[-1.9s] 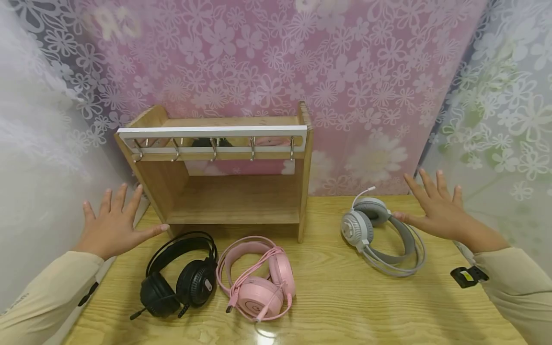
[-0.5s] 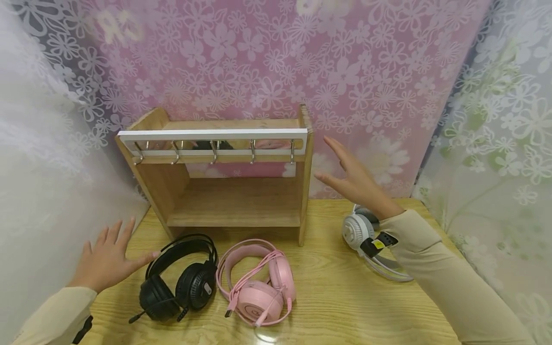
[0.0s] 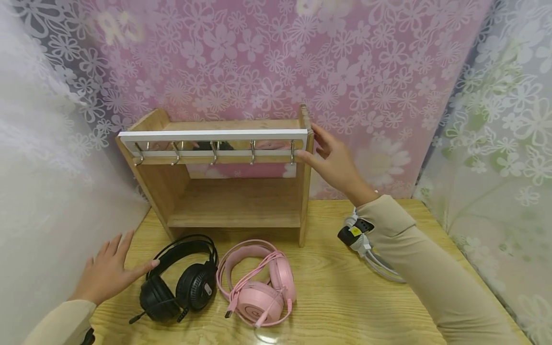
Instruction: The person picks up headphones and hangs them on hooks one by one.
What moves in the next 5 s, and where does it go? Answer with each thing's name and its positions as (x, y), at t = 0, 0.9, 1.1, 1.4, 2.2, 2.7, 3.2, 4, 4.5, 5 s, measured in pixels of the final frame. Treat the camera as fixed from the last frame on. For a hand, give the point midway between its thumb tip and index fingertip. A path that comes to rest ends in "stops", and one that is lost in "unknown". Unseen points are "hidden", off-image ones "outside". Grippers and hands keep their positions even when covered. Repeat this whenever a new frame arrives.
black headset: (179, 282) (179, 282) (179, 282) (179, 282) (179, 282) (180, 279) (179, 279) (176, 274) (168, 264) (159, 248)
left hand: (151, 243) (152, 258) (154, 257) (149, 257) (153, 265) (159, 273) (152, 273) (141, 261) (131, 255) (119, 240)

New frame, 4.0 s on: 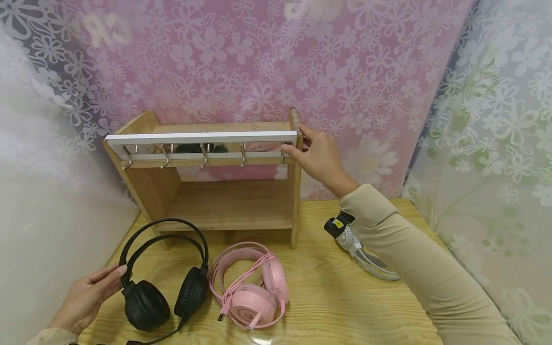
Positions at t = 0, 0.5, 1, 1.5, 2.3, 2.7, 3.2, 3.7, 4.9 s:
black headset: (166, 278) (158, 268) (148, 252) (140, 233) (133, 220) (139, 221) (142, 220) (145, 216) (144, 215)
left hand: (130, 266) (119, 260) (107, 246) (98, 227) (95, 216) (102, 216) (105, 215) (110, 213) (104, 216)

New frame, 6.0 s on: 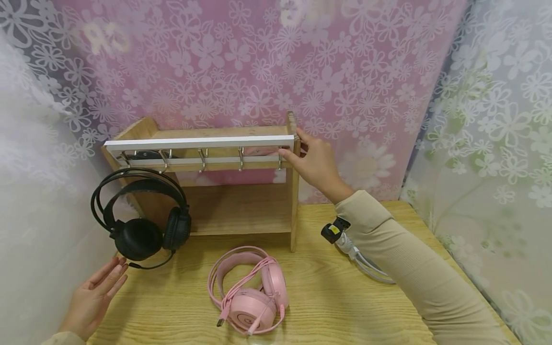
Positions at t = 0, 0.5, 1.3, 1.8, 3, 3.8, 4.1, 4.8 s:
left hand: (127, 261) (140, 274) (194, 281) (214, 285) (220, 282) (224, 279) (224, 277) (221, 272)

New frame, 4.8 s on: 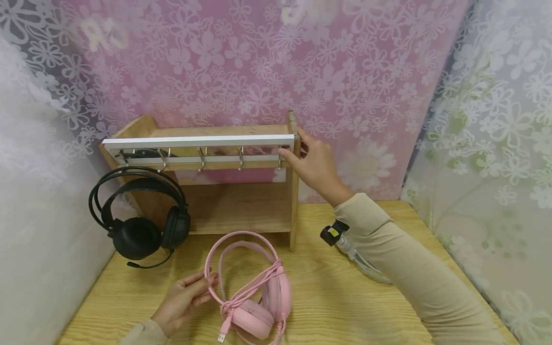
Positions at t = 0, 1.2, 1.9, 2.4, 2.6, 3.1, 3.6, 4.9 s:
pink headset: (251, 286) (227, 257) (217, 238) (209, 227) (208, 226) (207, 221) (207, 220) (209, 216)
left hand: (220, 272) (195, 238) (183, 220) (172, 208) (171, 205) (170, 202) (174, 202) (179, 203)

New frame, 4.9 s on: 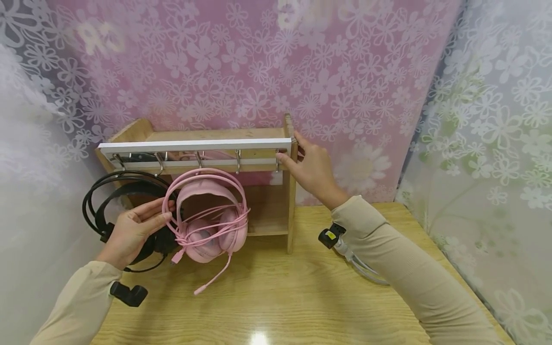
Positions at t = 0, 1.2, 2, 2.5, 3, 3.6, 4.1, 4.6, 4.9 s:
left hand: (177, 206) (175, 205) (174, 207) (153, 197) (117, 169) (112, 147) (122, 143) stops

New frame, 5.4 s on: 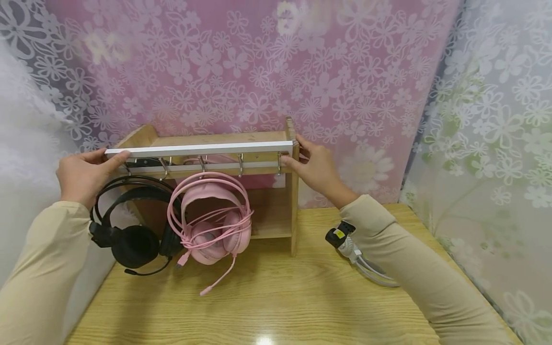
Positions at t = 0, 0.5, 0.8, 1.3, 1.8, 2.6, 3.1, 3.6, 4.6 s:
white and grey headset: (360, 257) (360, 257) (360, 257) (360, 257) (360, 257) (360, 257) (360, 257) (366, 241) (360, 233)
right hand: (294, 146) (324, 156) (346, 172) (372, 199) (397, 233) (421, 263) (419, 266) (419, 262) (413, 256)

